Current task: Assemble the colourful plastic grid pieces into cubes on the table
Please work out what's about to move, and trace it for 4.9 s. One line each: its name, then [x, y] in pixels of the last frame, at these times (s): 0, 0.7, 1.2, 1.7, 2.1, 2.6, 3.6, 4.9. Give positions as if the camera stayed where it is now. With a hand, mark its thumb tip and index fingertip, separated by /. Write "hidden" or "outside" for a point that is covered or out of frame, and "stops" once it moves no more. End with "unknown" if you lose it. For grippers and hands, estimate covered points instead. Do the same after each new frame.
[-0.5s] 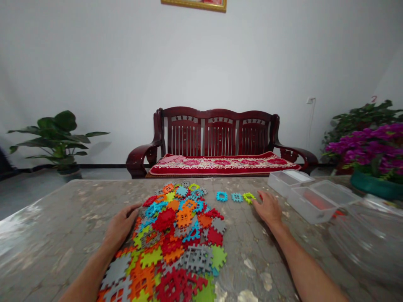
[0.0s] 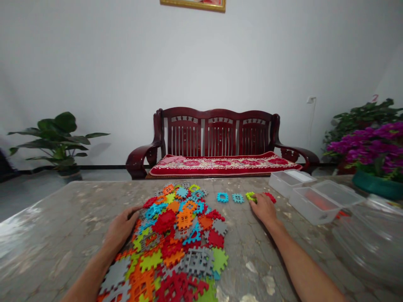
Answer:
red solid square piece: [216, 239] [216, 239] [216, 239] [216, 239] [216, 238] [217, 239] [240, 213] [240, 207]
right hand: [253, 200]/[253, 198] [239, 201]/[235, 200] [226, 203]/[222, 198] [221, 209]/[217, 207] [218, 247]/[210, 229] [226, 248]/[208, 232] [239, 202]/[236, 200] [238, 210]/[240, 205]

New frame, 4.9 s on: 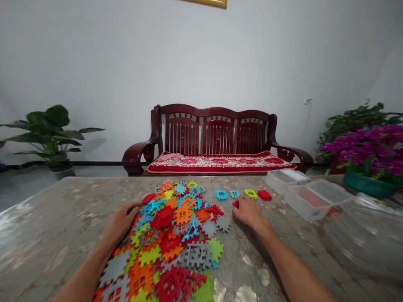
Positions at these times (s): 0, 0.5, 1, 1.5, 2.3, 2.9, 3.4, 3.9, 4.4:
red solid square piece: [237, 205] [242, 206] [262, 189] [263, 192] stops
red square grid piece: [215, 211] [215, 211] [215, 211] [215, 211] [215, 211] [210, 208] [205, 206] [231, 204] [241, 205]
right hand: [235, 207]/[237, 202] [246, 209]/[243, 199] [261, 193]/[266, 180] [266, 193]/[268, 183] [236, 200]/[232, 197] [204, 209]/[197, 196] [203, 208]/[197, 198] [232, 198]/[229, 193] [242, 211]/[240, 199]

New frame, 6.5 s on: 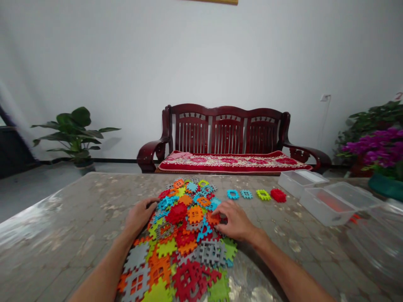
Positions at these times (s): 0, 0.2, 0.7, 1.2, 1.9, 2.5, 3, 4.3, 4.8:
orange square piece: [213, 219] [214, 217] [238, 207] [239, 206] [239, 210] [240, 214] stops
red square frame piece: hidden hidden hidden hidden hidden hidden [202, 228] [263, 206] [279, 192]
right hand: [218, 224]/[213, 217] [218, 224]/[214, 218] [239, 200]/[233, 198] [241, 205]/[239, 206] [222, 213]/[219, 214] [216, 234]/[210, 226] [212, 222]/[207, 222] [263, 211]/[263, 199] [281, 192]/[287, 184]

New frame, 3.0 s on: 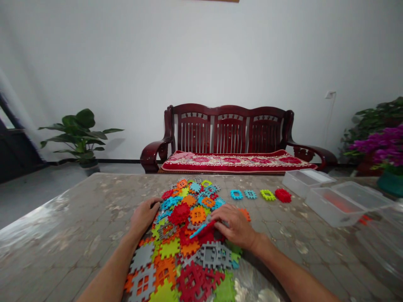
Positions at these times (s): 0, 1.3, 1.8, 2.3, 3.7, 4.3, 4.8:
red square frame piece: [207, 229] [268, 207] [284, 192] stops
bright blue solid square piece: [218, 204] [218, 204] [218, 204] [218, 204] [218, 204] [216, 206] [230, 210]
right hand: [216, 223]/[211, 223] [268, 211]/[267, 199] [286, 192]/[291, 183] unknown

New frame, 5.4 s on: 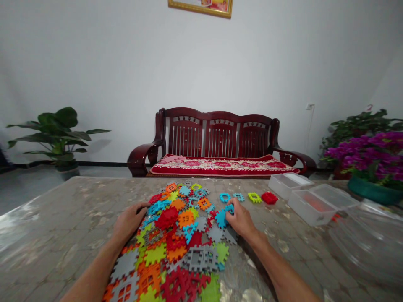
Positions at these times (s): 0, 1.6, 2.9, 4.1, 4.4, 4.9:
bright blue square grid piece: [228, 211] hidden [224, 195] [224, 195] hidden hidden
bright blue solid square piece: [222, 219] [214, 219] [214, 219] [214, 211] [226, 194] [224, 195]

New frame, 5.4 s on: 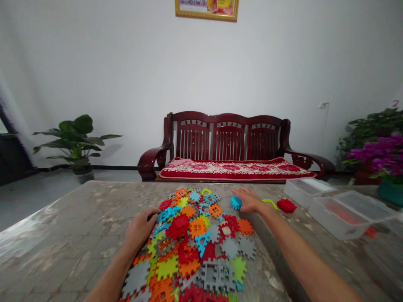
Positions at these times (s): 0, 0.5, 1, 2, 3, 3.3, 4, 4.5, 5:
pale blue square frame piece: hidden hidden hidden [211, 200] [214, 198] [226, 205] [258, 220] [262, 209] [252, 201]
right hand: [245, 210]/[232, 191] [240, 209]/[233, 193] [220, 232]/[206, 217] [211, 202]/[212, 194] [215, 201]/[213, 192] unknown

